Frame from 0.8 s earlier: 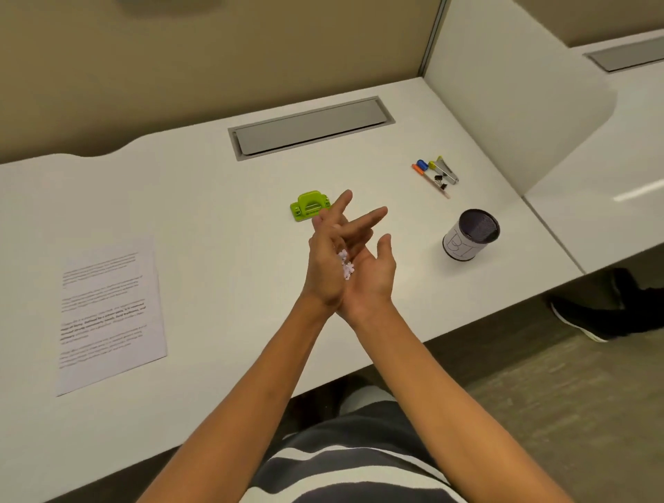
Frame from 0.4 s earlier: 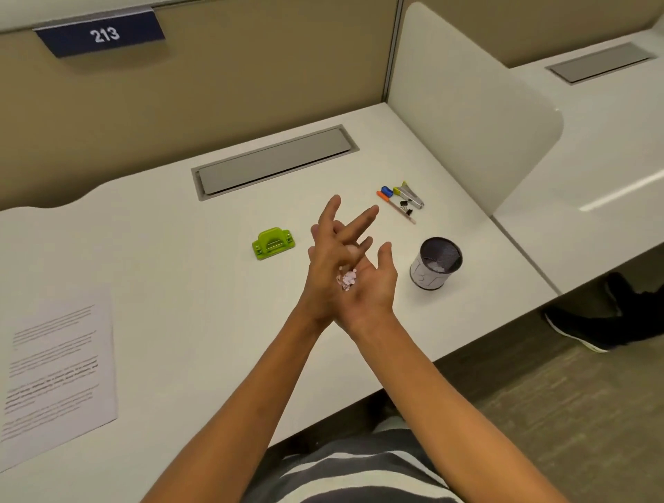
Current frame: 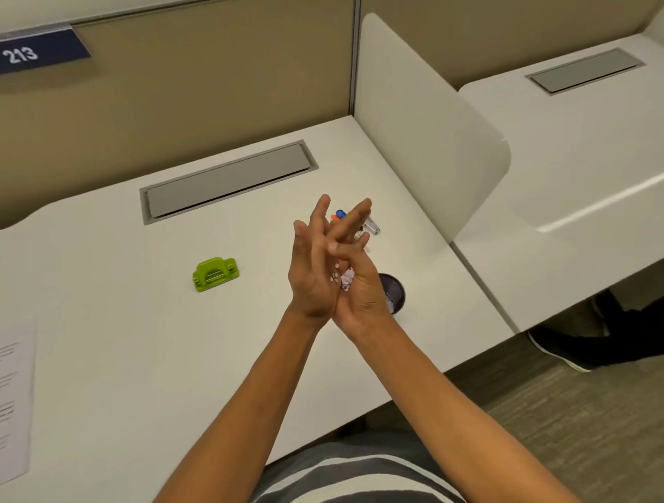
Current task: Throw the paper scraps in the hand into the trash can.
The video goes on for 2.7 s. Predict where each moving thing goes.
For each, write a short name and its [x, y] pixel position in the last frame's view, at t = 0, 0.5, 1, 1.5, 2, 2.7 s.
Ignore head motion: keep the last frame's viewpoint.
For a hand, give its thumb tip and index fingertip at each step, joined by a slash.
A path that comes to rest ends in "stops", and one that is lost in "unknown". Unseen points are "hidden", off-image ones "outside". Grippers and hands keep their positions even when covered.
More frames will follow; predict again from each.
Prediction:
small white paper scraps: [345, 277] [374, 269] [375, 271] [376, 277] [377, 290] [395, 288]
left hand: [300, 224]/[330, 205] [391, 204]/[374, 193] [430, 218]/[385, 178] [397, 223]/[374, 190] [402, 231]/[401, 201] [302, 244]/[335, 256]
right hand: [328, 240]/[325, 217] [364, 248]/[361, 217] [364, 242]/[363, 208] [362, 243]/[356, 213] [365, 272]/[362, 233] [407, 244]/[368, 250]

